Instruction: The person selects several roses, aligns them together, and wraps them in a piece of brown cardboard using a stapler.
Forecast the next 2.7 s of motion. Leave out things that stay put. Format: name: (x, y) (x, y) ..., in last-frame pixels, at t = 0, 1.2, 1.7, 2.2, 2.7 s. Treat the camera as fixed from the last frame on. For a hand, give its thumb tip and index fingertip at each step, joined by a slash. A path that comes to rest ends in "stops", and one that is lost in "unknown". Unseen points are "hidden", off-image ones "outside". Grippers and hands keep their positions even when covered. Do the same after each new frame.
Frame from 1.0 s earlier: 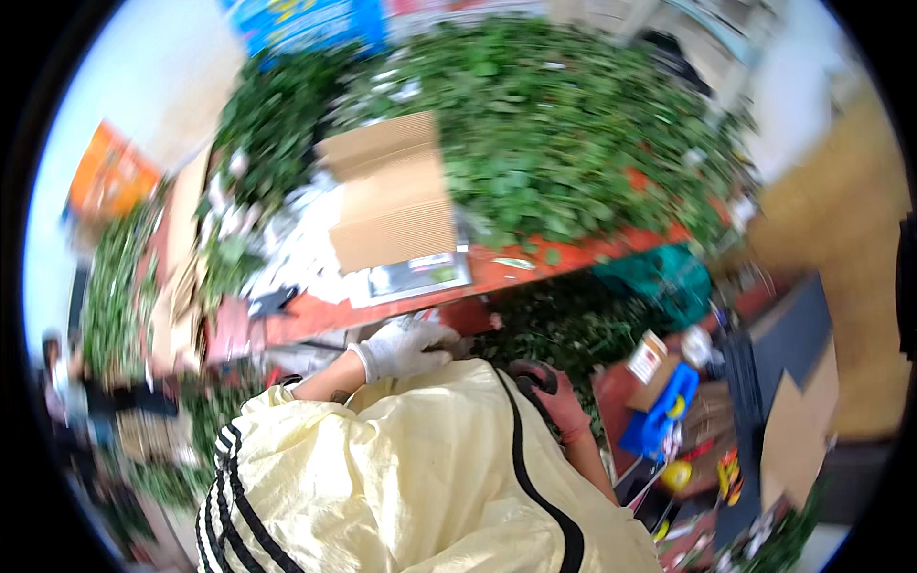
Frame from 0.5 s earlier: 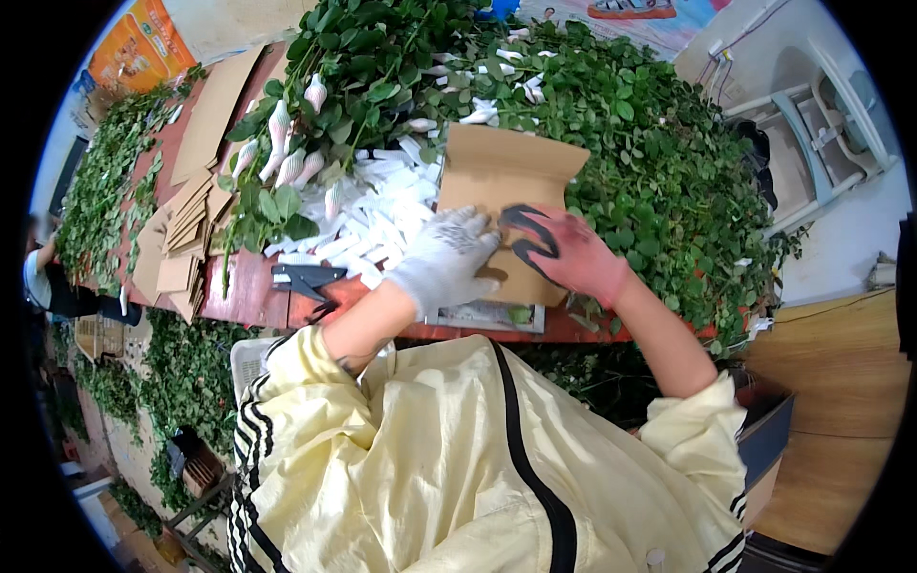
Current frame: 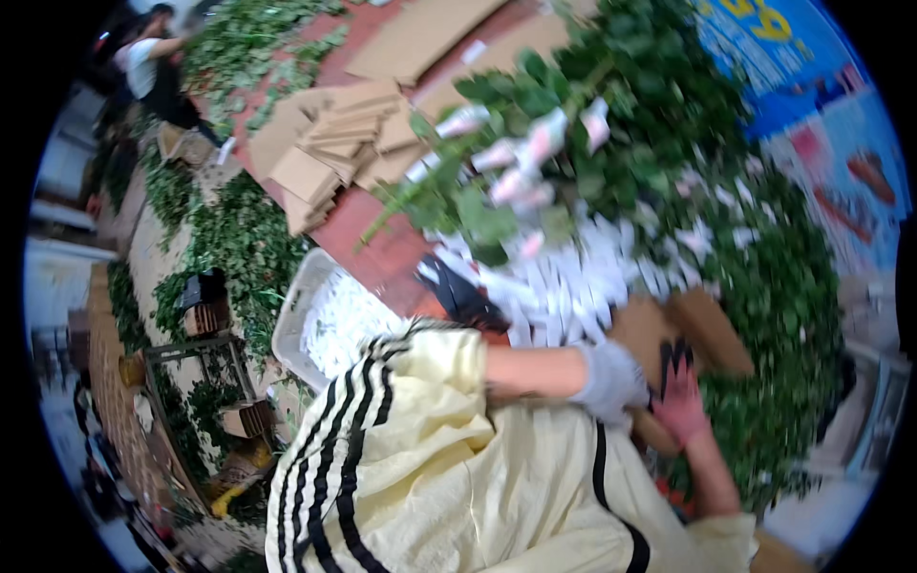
large corrugated cardboard wrapping sheet: (665, 358) (649, 371) (728, 371) (664, 370) (674, 362)
small brown cardboard piece: hidden (372, 3) (683, 356) (733, 382) (641, 355)
small brown cardboard piece: hidden hidden hidden (390, 96) (452, 154)
left hand: (623, 421)/(625, 399) (367, 23)/outside (620, 441)/(704, 266) (390, 133)/(354, 109) (616, 416)/(639, 386)
right hand: (644, 398)/(668, 355) (658, 398)/(675, 359) (672, 424)/(696, 306) (743, 397)/(746, 367) (650, 362)/(655, 368)

